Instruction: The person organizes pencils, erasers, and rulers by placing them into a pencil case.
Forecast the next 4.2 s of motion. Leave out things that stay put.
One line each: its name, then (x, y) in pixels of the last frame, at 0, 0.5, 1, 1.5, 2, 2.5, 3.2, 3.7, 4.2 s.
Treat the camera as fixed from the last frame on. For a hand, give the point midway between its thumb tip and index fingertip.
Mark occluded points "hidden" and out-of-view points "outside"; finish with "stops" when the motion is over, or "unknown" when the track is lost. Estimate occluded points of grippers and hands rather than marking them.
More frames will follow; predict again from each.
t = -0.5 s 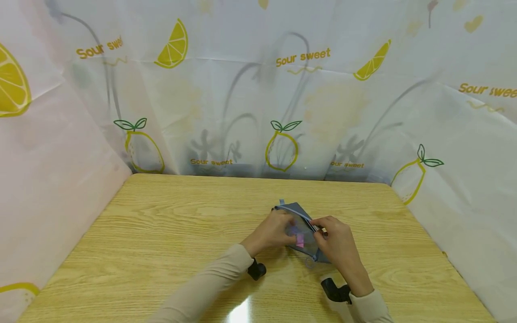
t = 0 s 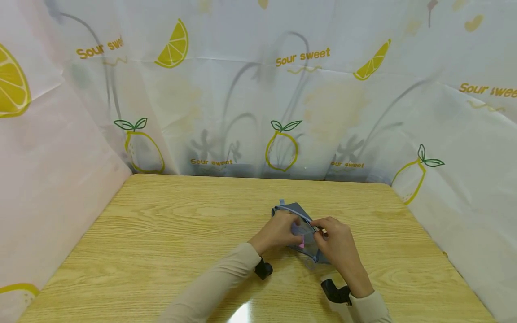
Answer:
blue mesh pencil case: (302, 231) (304, 231) (305, 230) (305, 230) (304, 231) (305, 231) (303, 232) (301, 227) (302, 220)
left hand: (297, 234) (301, 233) (304, 235) (303, 235) (298, 237) (301, 232) (283, 226) (249, 228) (225, 231)
right hand: (311, 229) (311, 229) (312, 228) (312, 228) (312, 229) (312, 229) (312, 228) (312, 224) (314, 216)

